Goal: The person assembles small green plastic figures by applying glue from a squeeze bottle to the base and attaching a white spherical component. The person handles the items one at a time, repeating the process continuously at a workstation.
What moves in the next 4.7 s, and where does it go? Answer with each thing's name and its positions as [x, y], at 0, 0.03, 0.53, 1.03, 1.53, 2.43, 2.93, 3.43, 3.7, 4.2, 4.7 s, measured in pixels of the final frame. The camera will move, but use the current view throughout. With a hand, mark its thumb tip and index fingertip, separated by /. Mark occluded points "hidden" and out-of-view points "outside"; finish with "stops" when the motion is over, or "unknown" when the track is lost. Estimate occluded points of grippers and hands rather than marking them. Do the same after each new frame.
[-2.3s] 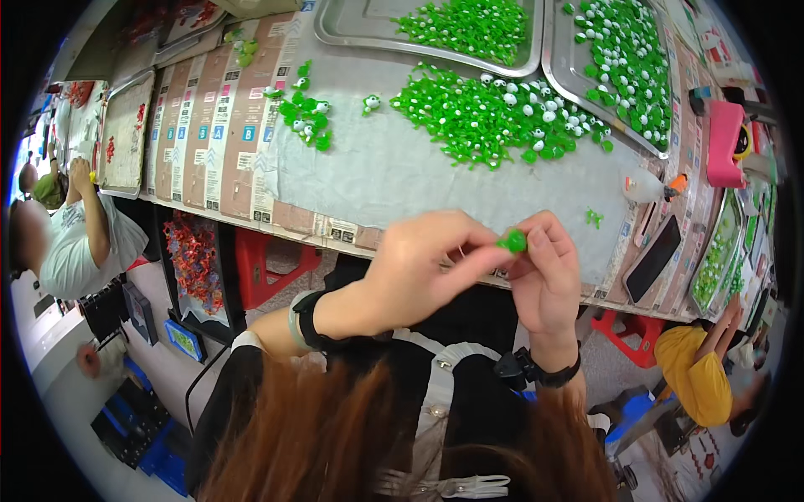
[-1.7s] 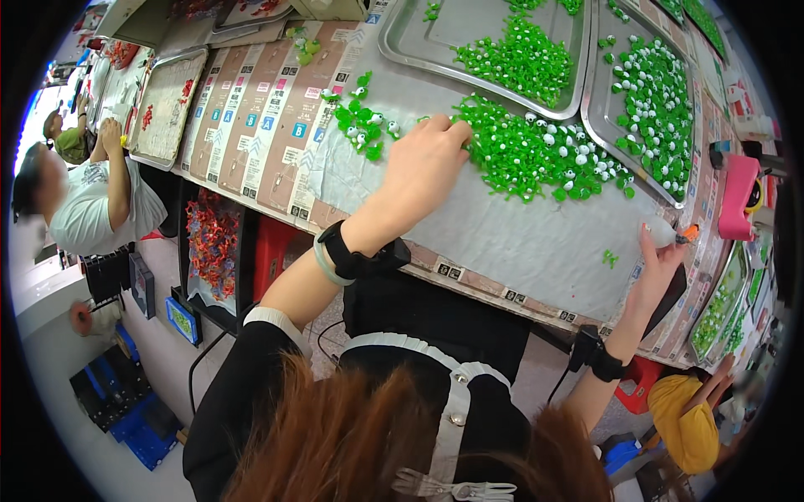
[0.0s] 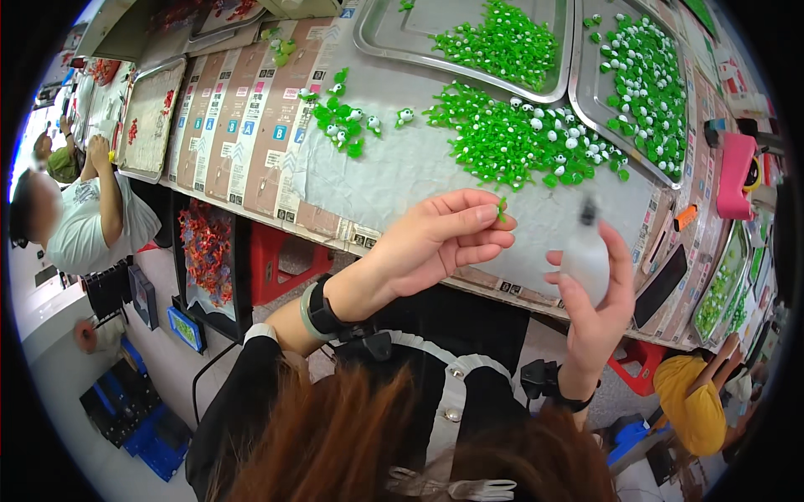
translucent glue squeeze bottle: [585, 261] [588, 261] [595, 296] [600, 298] [593, 295] [658, 211] stops
small green figure body: [501, 208] [502, 210] [507, 219] [505, 221] [505, 222] [487, 203] [494, 212] [521, 239] [521, 245] [522, 265] [522, 277]
round white and green figure head: hidden hidden hidden hidden hidden hidden [583, 184] [540, 243] [535, 248] [531, 264] [530, 276]
left hand: [483, 208]/[499, 201] [483, 209]/[499, 203] [482, 217]/[500, 216] [484, 217]/[499, 209] [486, 219]/[498, 207] [470, 202]/[484, 197] [476, 213]/[488, 206] [505, 242]/[514, 231] [504, 251]/[514, 237] [504, 267]/[513, 253] [506, 278]/[523, 262]
right hand: [570, 276]/[592, 236] [569, 279]/[598, 243] [556, 319]/[622, 287] [579, 323]/[631, 288] [571, 316]/[622, 286] [656, 213]/[684, 217] [586, 195]/[586, 177] [548, 253]/[547, 233] [541, 261]/[548, 241] [536, 274]/[539, 269] [535, 286]/[540, 280]

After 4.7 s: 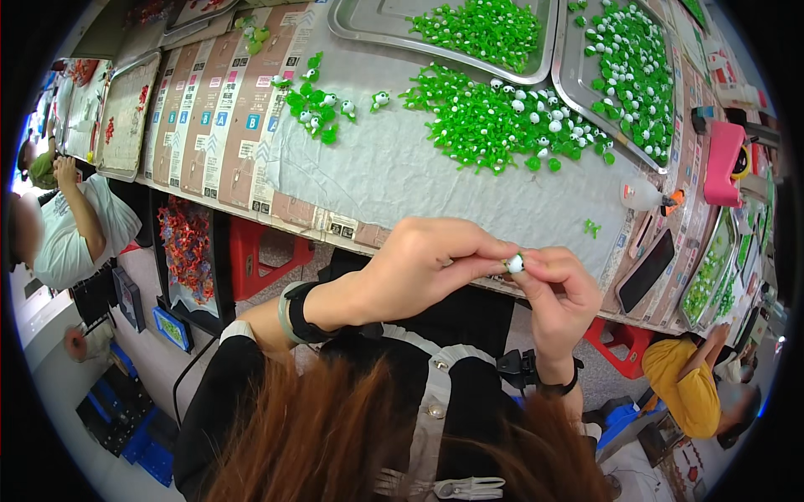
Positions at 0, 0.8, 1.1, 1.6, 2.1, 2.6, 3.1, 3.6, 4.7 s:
translucent glue squeeze bottle: [641, 195] [641, 195] [641, 195] [641, 195] [641, 195] [641, 195] [641, 195] [645, 195] [617, 221]
small green figure body: [506, 264] [503, 255] [508, 267] [508, 256] [513, 249] [519, 256] [496, 234] [367, 111] [367, 111]
round white and green figure head: [515, 262] [518, 255] [521, 266] [522, 256] [528, 245] [530, 250] [507, 230] [355, 107] [355, 107]
left hand: [490, 265]/[508, 248] [498, 261]/[509, 246] [500, 274]/[514, 254] [495, 263]/[513, 241] [503, 260]/[507, 243] [508, 267]/[503, 256] [477, 236]/[472, 230] [436, 142]/[436, 131] [422, 144]/[421, 136]
right hand: [521, 273]/[526, 266] [526, 260]/[527, 252] [528, 271]/[533, 264] [528, 266]/[533, 259] [545, 243]/[535, 236] [550, 231]/[533, 243] [558, 232]/[546, 228] [633, 205]/[654, 201] [607, 235]/[617, 210]

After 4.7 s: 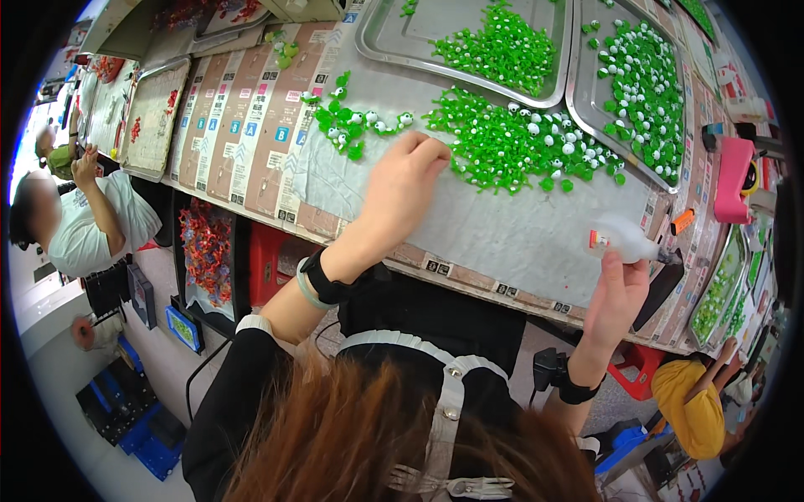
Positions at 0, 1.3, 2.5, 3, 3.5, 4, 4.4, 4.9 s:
translucent glue squeeze bottle: [623, 238] [596, 288] [584, 294] [610, 291] [646, 216] stops
small green figure body: hidden [499, 216] [499, 226] [501, 226] [479, 198] [496, 221] [510, 233] [514, 245]
round white and green figure head: [567, 186] [567, 186] [567, 186] [567, 186] [567, 186] [574, 191] [539, 235] [527, 241]
left hand: [442, 163]/[441, 156] [478, 217]/[491, 214] [483, 225]/[489, 214] [482, 223]/[489, 212] [467, 197]/[476, 194] [483, 220]/[490, 213] [499, 237]/[504, 225] [502, 248]/[506, 235]
right hand: [614, 252]/[625, 228] [574, 310]/[622, 275] [565, 321]/[616, 289] [617, 305]/[640, 280] [646, 221]/[670, 224] [572, 198]/[570, 186] [551, 244]/[544, 223] [537, 253]/[538, 237]

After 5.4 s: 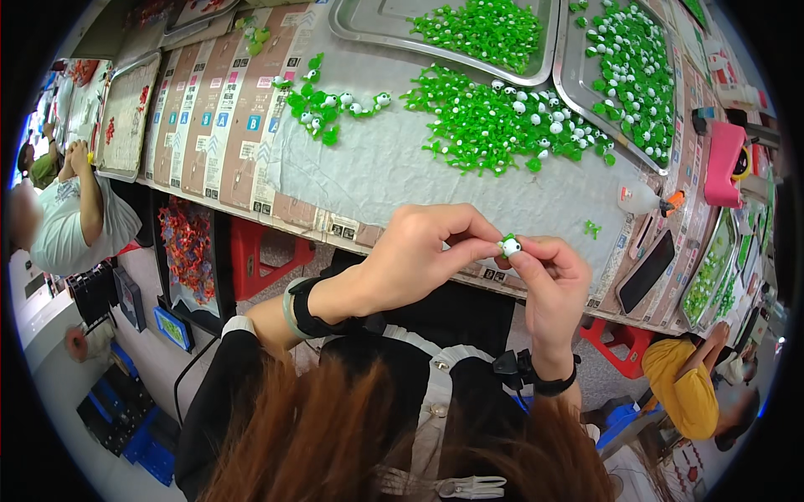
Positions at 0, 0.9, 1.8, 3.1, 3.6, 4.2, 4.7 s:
small green figure body: [500, 247] [507, 250] [504, 244] [510, 229] [518, 251] [522, 275] [468, 228]
round white and green figure head: [510, 246] [518, 250] [521, 244] [524, 224] [524, 236] [530, 257] [471, 214]
left hand: [487, 247]/[489, 237] [495, 260]/[508, 241] [499, 254]/[513, 234] [498, 238]/[510, 214] [500, 246]/[512, 222] [506, 262]/[514, 249] [455, 209]/[460, 200]
right hand: [518, 256]/[517, 243] [524, 258]/[524, 245] [533, 246]/[526, 243] [527, 234]/[531, 203] [532, 247]/[537, 219] [528, 268]/[538, 257] [499, 243]/[504, 222]

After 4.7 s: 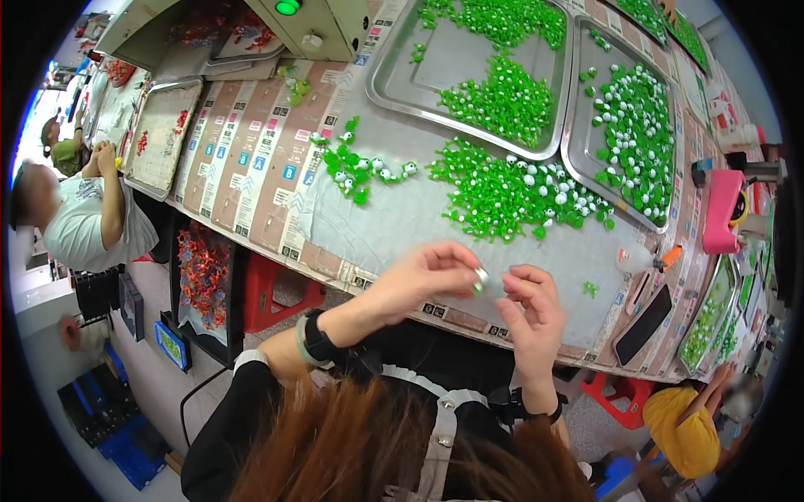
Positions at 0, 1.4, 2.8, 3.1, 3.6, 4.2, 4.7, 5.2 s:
translucent glue squeeze bottle: [636, 259] [568, 291] [560, 329] [575, 333] [564, 331] [636, 299] [633, 261] [633, 261]
small green figure body: [477, 287] [471, 235] [494, 270] [489, 270] [490, 272] [484, 260] [475, 251] [485, 261]
round white and green figure head: [481, 276] [372, 192] stops
left hand: [467, 271]/[472, 262] [457, 233]/[467, 226] [475, 266]/[488, 268] [475, 269]/[484, 259] [477, 272]/[485, 260] [469, 260]/[479, 252] [459, 254]/[468, 248] [468, 261]/[479, 258]
right hand: [504, 302]/[510, 283] [573, 298]/[569, 263] [533, 347]/[587, 325] [560, 355]/[602, 330] [549, 349]/[592, 326] [627, 307]/[643, 299] [615, 281]/[638, 270] [544, 251]/[543, 245]

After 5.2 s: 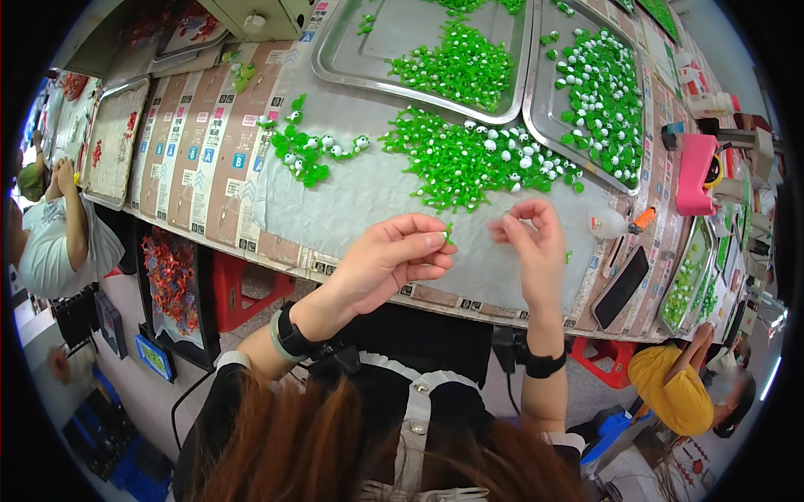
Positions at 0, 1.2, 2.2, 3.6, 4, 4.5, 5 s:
small green figure body: [448, 235] [469, 271] [474, 269] [476, 288] [482, 268] [488, 274] [481, 269]
round white and green figure head: hidden [476, 271] [485, 270] [488, 286] [495, 266] stops
left hand: [430, 236]/[441, 231] [457, 274]/[461, 264] [468, 273]/[478, 262] [470, 293]/[480, 276] [469, 279]/[476, 263] [471, 283]/[484, 280] [472, 280]/[470, 266]
right hand: [511, 219]/[510, 213] [486, 278]/[485, 267] [494, 273]/[495, 265] [494, 291]/[499, 285] [503, 276]/[511, 260] [506, 274]/[505, 255] [506, 270]/[505, 251]

